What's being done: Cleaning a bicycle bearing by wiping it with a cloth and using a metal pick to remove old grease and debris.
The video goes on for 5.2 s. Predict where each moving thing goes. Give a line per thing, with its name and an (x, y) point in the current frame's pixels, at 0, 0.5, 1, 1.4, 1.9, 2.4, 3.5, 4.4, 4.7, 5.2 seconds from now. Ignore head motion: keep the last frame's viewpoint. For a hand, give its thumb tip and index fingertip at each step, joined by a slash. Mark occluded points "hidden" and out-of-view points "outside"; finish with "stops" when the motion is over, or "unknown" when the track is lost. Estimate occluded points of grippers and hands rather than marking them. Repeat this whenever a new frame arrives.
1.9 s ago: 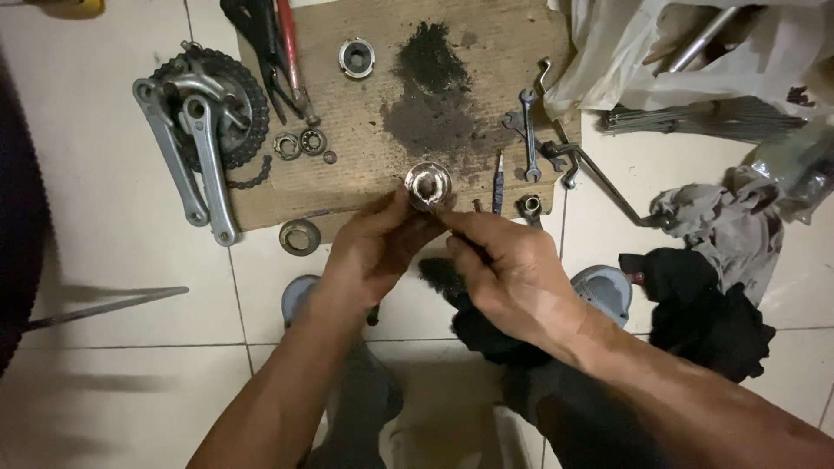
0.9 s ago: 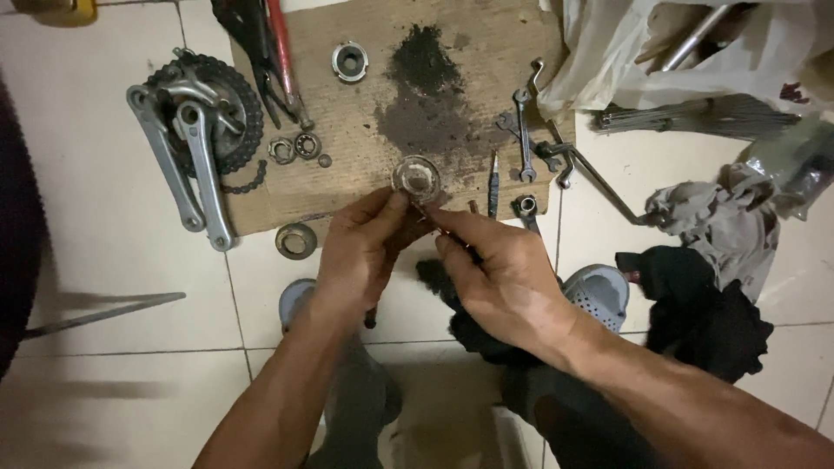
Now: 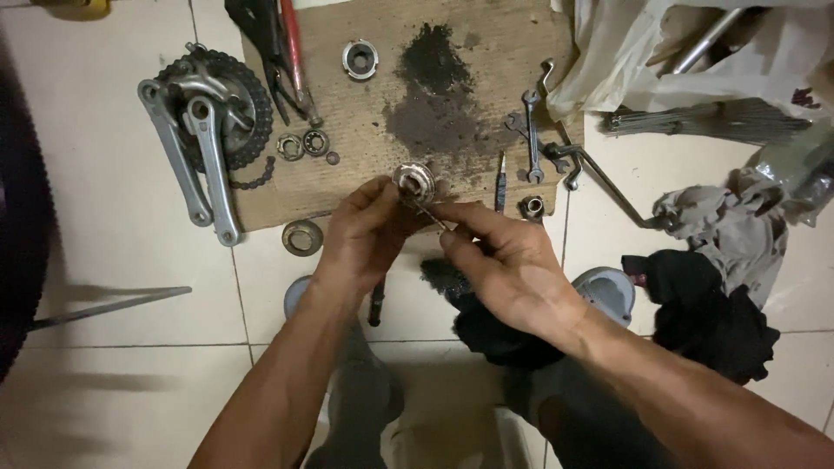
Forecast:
round metal bearing cup: (414, 182) (413, 188) (423, 192) (414, 194) (414, 195) (417, 199) (421, 202) stops
thin metal pick with dark handle: (450, 231) (452, 232) (456, 230) (456, 226) (467, 224) (464, 230) (471, 223) (459, 222) stops
left hand: (401, 184)/(407, 183) (399, 188)/(415, 159) (403, 200)/(416, 169) (394, 196)/(409, 166) (392, 199)/(410, 171) (386, 187)/(426, 186) (396, 179)/(436, 183) (398, 186)/(429, 183) (401, 184)/(432, 185) (403, 185)/(435, 188)
right hand: (445, 232)/(424, 206) (444, 235)/(426, 219) (451, 229)/(435, 206) (451, 224)/(430, 209) (458, 221)/(436, 201) (457, 226)/(436, 211) (482, 230)/(461, 221) (469, 221)/(446, 216) (477, 228)/(457, 216) (476, 231)/(454, 220)

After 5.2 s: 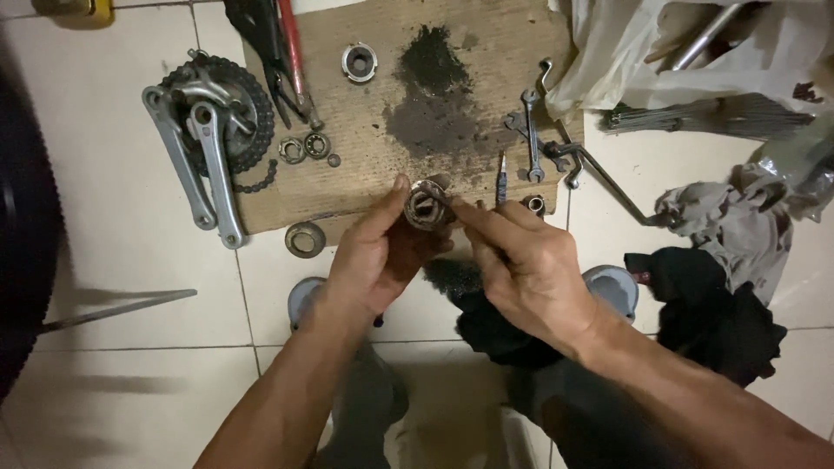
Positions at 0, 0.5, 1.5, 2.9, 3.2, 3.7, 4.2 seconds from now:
round metal bearing cup: (426, 206) (426, 207) (429, 195) (424, 189) (427, 185) (428, 183) (434, 191)
thin metal pick with dark handle: (464, 224) (463, 223) (470, 220) (474, 223) (476, 219) (468, 208) (478, 215)
left hand: (404, 188)/(436, 190) (405, 189)/(437, 192) (412, 194)/(423, 168) (423, 197)/(417, 154) (424, 195)/(416, 155) (422, 182)/(426, 161) (431, 193)/(430, 167)
right hand: (476, 233)/(454, 222) (475, 231)/(458, 219) (472, 221)/(455, 205) (479, 232)/(461, 210) (479, 228)/(458, 211) (485, 212)/(462, 204) (481, 221)/(462, 200)

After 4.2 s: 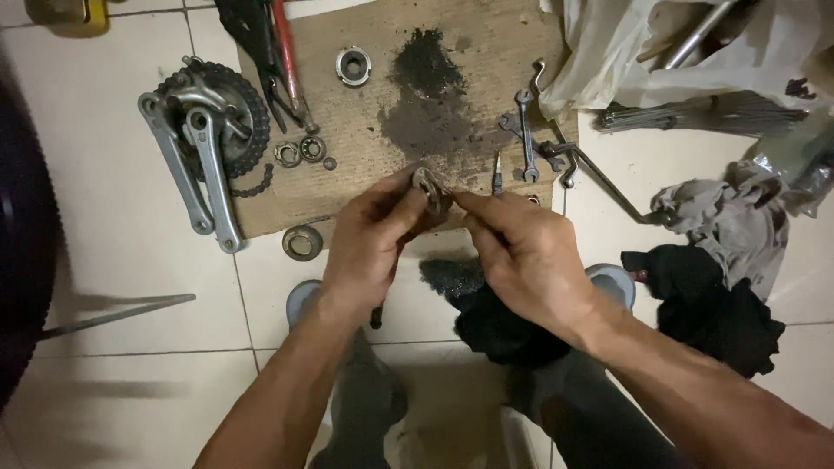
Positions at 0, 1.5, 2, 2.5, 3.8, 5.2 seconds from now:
left hand: (425, 194)/(424, 168) (417, 191)/(417, 157) (419, 198)/(421, 164) (415, 196)/(423, 167) (394, 197)/(415, 173) (434, 204)/(414, 162)
right hand: (475, 221)/(456, 200) (474, 220)/(453, 205) (480, 234)/(457, 218) (480, 233)/(458, 217) (472, 229)/(449, 214) (465, 226)/(446, 203)

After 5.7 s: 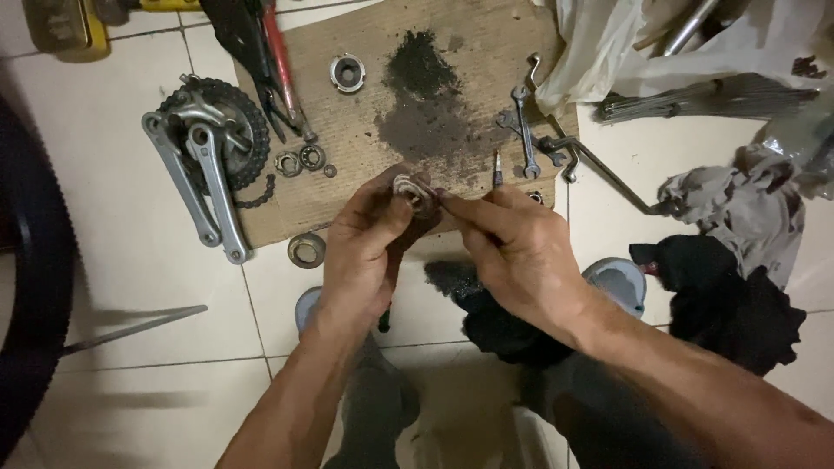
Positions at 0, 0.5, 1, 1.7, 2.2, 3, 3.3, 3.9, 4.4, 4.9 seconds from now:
round metal bearing cup: (413, 195) (387, 166) (396, 176) (413, 176) (423, 182) (420, 176) (423, 185) (420, 190) stops
thin metal pick with dark handle: (461, 221) (483, 196) (471, 211) (460, 195) (452, 203) (444, 203) (454, 201) (465, 203) (452, 195) (447, 188)
left hand: (409, 205)/(403, 173) (387, 166)/(386, 146) (361, 160)/(400, 158) (390, 165)/(415, 159) (401, 176)/(426, 158) (405, 173)/(421, 146) (407, 182)/(424, 154) (403, 186)/(419, 155) (390, 184)/(421, 181) (390, 172)/(428, 183)
right hand: (467, 220)/(445, 211) (486, 202)/(480, 183) (472, 214)/(463, 190) (474, 206)/(450, 195) (457, 202)/(438, 207) (459, 216)/(436, 209) (455, 205)/(436, 199) (468, 207)/(447, 191) (475, 191)/(448, 201) (459, 189)/(449, 184)

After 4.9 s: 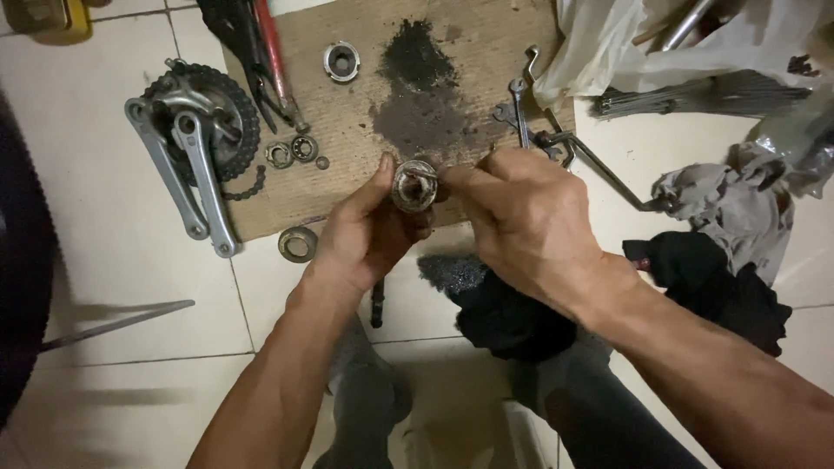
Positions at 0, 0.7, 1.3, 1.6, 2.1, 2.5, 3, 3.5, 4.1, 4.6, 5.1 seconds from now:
round metal bearing cup: (414, 186) (416, 195) (418, 200) (413, 201) (413, 201) (412, 202) (415, 203) (414, 203) (417, 179) (425, 180) (423, 186)
thin metal pick with dark handle: (447, 180) (461, 187) (476, 185) (463, 204) (463, 201) (464, 201) (464, 205) (464, 204) (469, 189) (471, 195) (474, 199)
left hand: (387, 163)/(425, 175) (397, 160)/(415, 179) (405, 160)/(411, 160) (406, 153)/(416, 178) (408, 146)/(414, 192) (411, 149)/(416, 184) (413, 153)/(412, 184) (411, 154)/(414, 194) (400, 186)/(422, 146) (416, 197)/(419, 152) (405, 194)/(425, 158)
right hand: (459, 181)/(449, 176) (480, 191)/(443, 194) (475, 179)/(447, 192) (457, 191)/(435, 201) (446, 194)/(428, 196) (462, 186)/(439, 195) (453, 187)/(436, 200) (450, 192)/(435, 201) (485, 198)/(463, 183) (472, 197)/(450, 183) (487, 204)/(453, 183)

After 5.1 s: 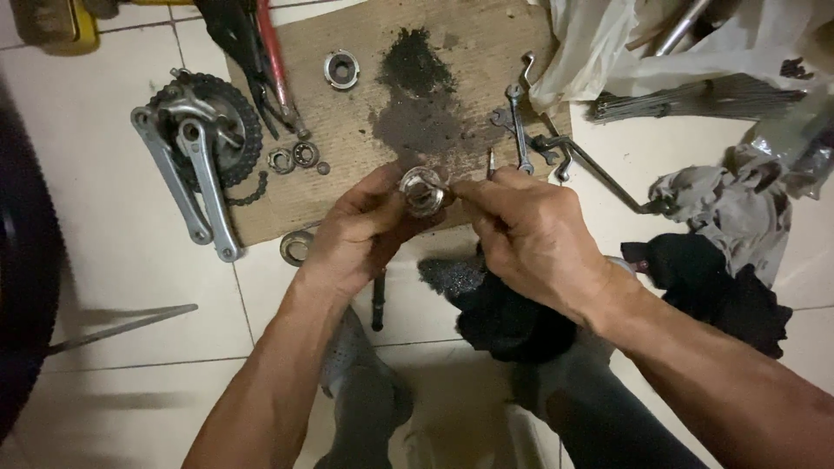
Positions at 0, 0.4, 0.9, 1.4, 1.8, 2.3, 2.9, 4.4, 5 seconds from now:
round metal bearing cup: (421, 191) (431, 199) (430, 203) (430, 202) (433, 207) (432, 206) (429, 196) (430, 205) (382, 171)
thin metal pick with dark handle: (470, 203) (478, 210) (476, 214) (477, 213) (480, 219) (481, 221) (476, 216) (478, 217) (523, 212)
left hand: (404, 199)/(423, 163) (411, 204)/(431, 169) (407, 206)/(427, 176) (409, 210)/(425, 176) (413, 213)/(427, 178) (414, 206)/(423, 177) (417, 210)/(421, 167) (415, 213)/(418, 177) (394, 185)/(382, 147)
right hand: (484, 208)/(450, 188) (476, 211)/(455, 198) (475, 207)/(455, 196) (471, 215)/(451, 203) (488, 223)/(465, 212) (484, 227)/(466, 212) (474, 213)/(454, 198) (481, 213)/(463, 205) (517, 219)/(514, 206)

